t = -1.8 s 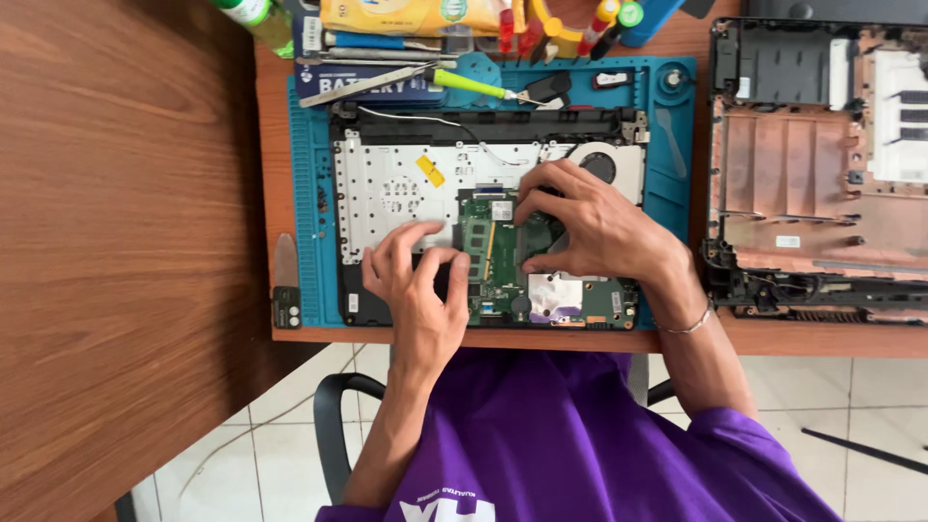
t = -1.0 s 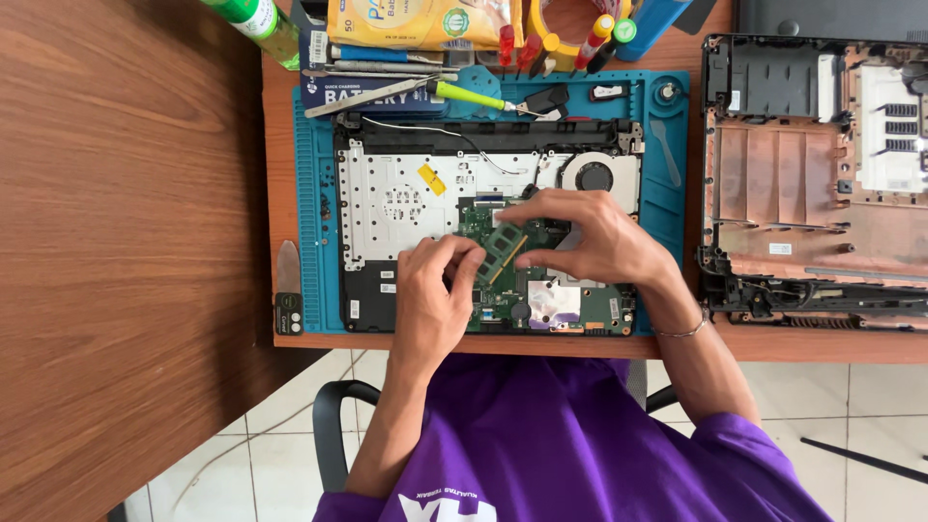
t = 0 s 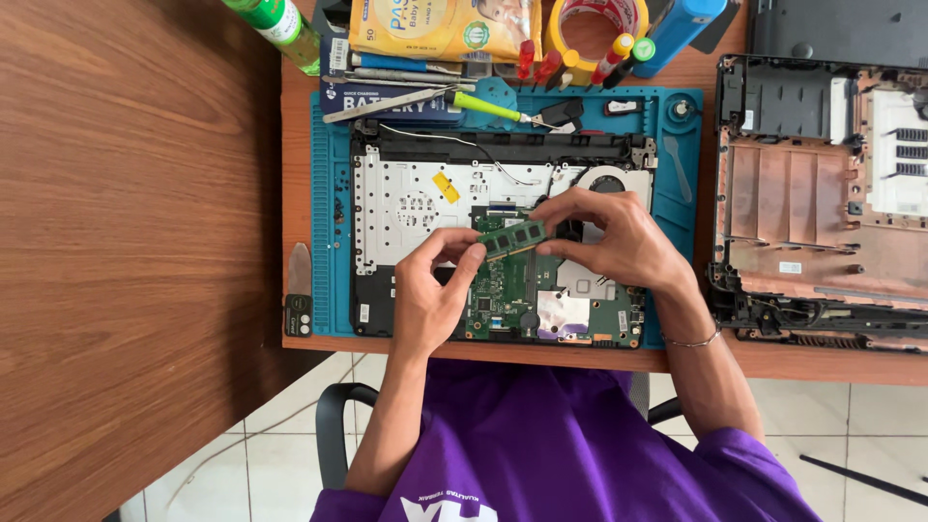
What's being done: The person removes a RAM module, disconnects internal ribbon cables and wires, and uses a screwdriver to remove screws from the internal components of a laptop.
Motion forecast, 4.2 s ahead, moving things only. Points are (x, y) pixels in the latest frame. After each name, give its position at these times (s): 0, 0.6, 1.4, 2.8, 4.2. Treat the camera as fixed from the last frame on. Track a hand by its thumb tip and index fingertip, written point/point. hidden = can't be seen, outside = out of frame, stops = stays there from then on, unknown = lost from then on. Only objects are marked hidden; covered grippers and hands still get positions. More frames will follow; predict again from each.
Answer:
green RAM module: (512, 239) (442, 221) (314, 166) (330, 165) (330, 165)
thin white antenna wire: (468, 144) (468, 144) (468, 144) (488, 137) (475, 143)
left hand: (483, 246)/(478, 238) (414, 237)/(414, 232) (301, 190)/(304, 190) (457, 136)/(452, 134) (487, 224)/(493, 195)
right hand: (542, 251)/(534, 212) (546, 207)/(548, 184) (542, 188)/(539, 160) (550, 151)/(553, 139) (530, 220)/(526, 197)

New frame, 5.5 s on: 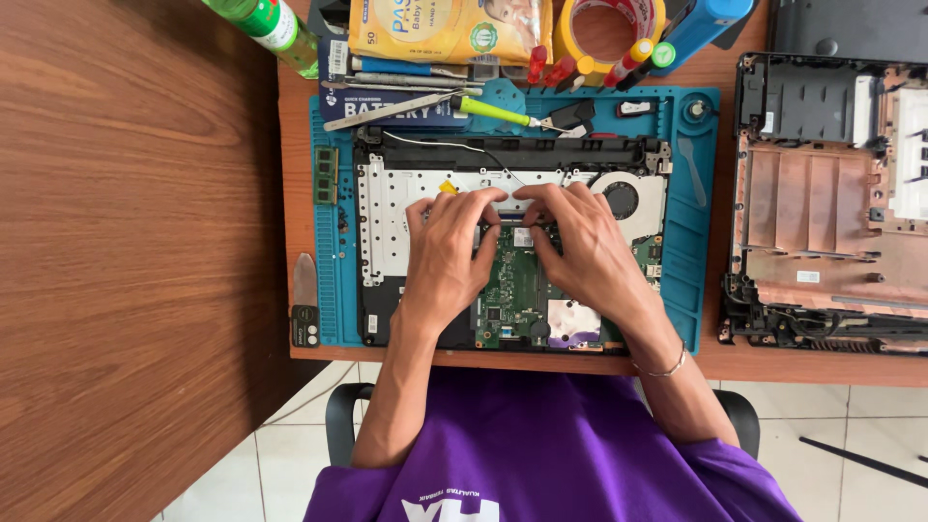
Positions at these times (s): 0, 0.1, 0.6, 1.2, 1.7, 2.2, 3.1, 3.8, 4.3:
right hand: (535, 232)/(519, 195) (537, 231)/(523, 193) (534, 229)/(524, 189) (534, 228)/(522, 183) (533, 230)/(524, 180) (524, 236)/(527, 175) (524, 234)/(528, 171) (526, 235)/(532, 165) (525, 234)/(532, 161)

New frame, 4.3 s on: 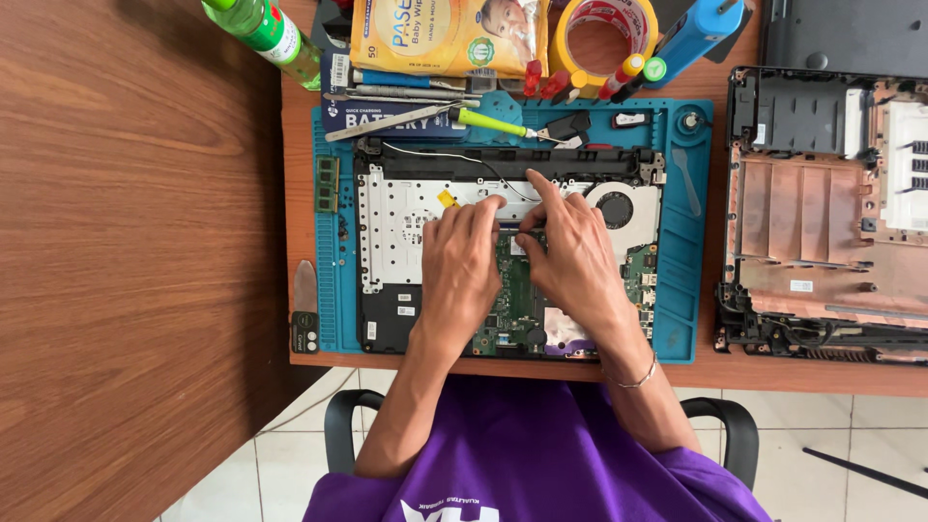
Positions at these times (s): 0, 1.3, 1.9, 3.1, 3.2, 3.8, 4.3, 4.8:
left hand: (488, 232)/(500, 202) (490, 235)/(489, 201) (484, 241)/(487, 194) (481, 237)/(500, 201) (480, 242)/(500, 202) (474, 249)/(503, 196) (483, 256)/(520, 203) (484, 256)/(515, 204)
right hand: (523, 243)/(530, 171) (522, 243)/(537, 162) (522, 245)/(536, 165) (523, 245)/(533, 166) (524, 245)/(535, 164) (547, 249)/(545, 170) stops

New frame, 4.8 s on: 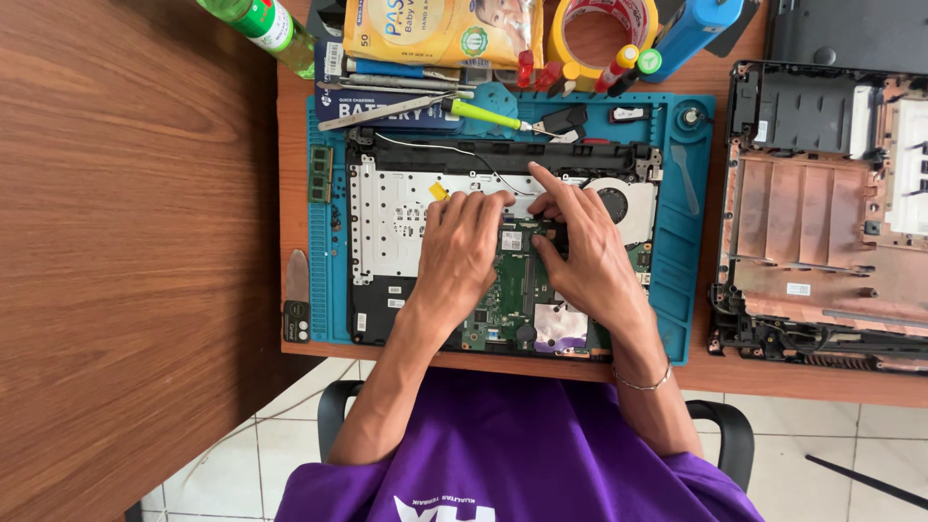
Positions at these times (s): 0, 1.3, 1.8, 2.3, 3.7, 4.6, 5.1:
left hand: (474, 250)/(504, 198) (488, 238)/(523, 197) (489, 242)/(528, 180) (493, 238)/(526, 189) (481, 234)/(511, 197) (490, 246)/(527, 197) (489, 243)/(526, 187)

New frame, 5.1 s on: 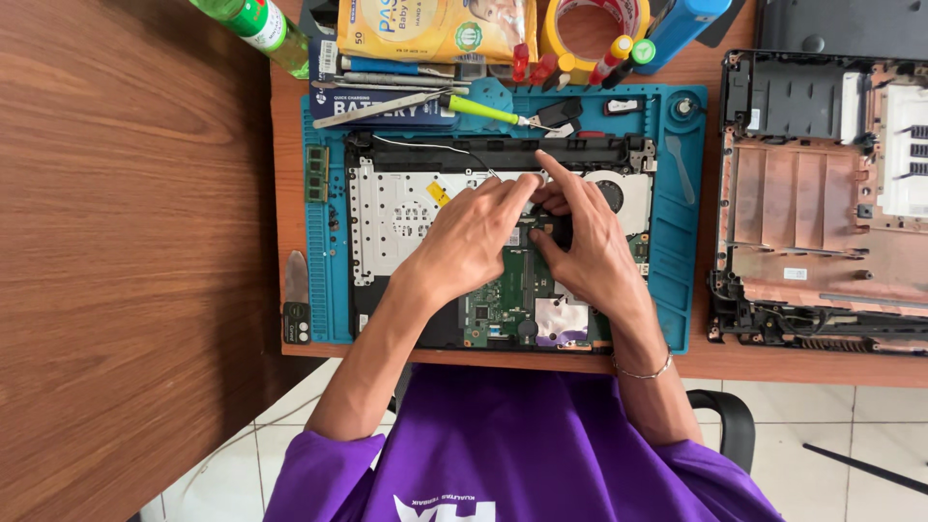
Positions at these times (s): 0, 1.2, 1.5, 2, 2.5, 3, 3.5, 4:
left hand: (491, 239)/(527, 182) (492, 234)/(524, 181) (493, 234)/(522, 180) (491, 234)/(521, 188) (474, 211)/(487, 173) (476, 233)/(480, 199) (481, 229)/(481, 184) (480, 228)/(480, 186)

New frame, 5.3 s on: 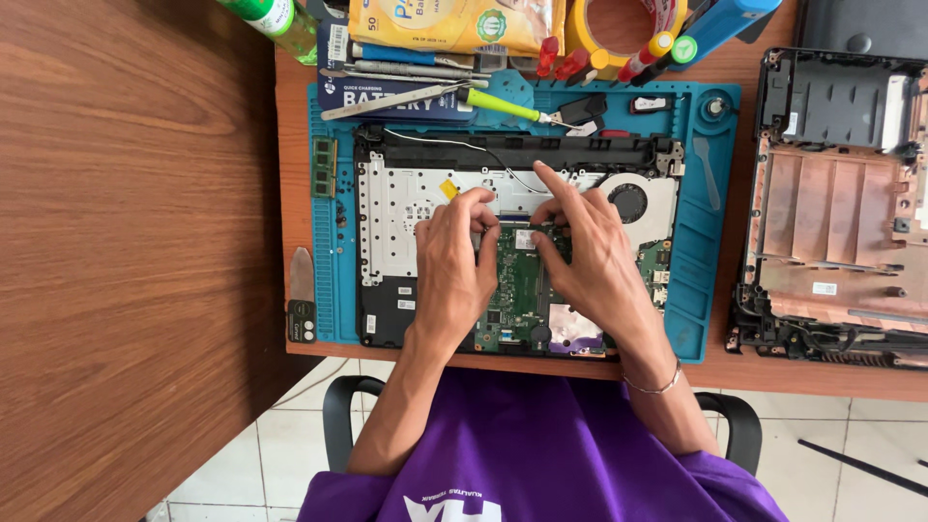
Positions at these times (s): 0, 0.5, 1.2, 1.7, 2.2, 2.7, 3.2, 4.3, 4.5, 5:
left hand: (495, 232)/(491, 195) (499, 229)/(484, 191) (491, 218)/(492, 190) (492, 215)/(498, 198) (490, 214)/(497, 194) (482, 218)/(499, 199) (482, 228)/(497, 208) (474, 221)/(489, 205) (487, 214)/(486, 205) (488, 215)/(485, 204)
right hand: (537, 243)/(538, 164) (537, 236)/(545, 156) (536, 221)/(529, 154) (529, 221)/(522, 158) (532, 220)/(522, 163) (530, 221)/(523, 162) (527, 220)/(523, 160) (533, 221)/(523, 163) (532, 222)/(513, 163) (532, 217)/(495, 164)

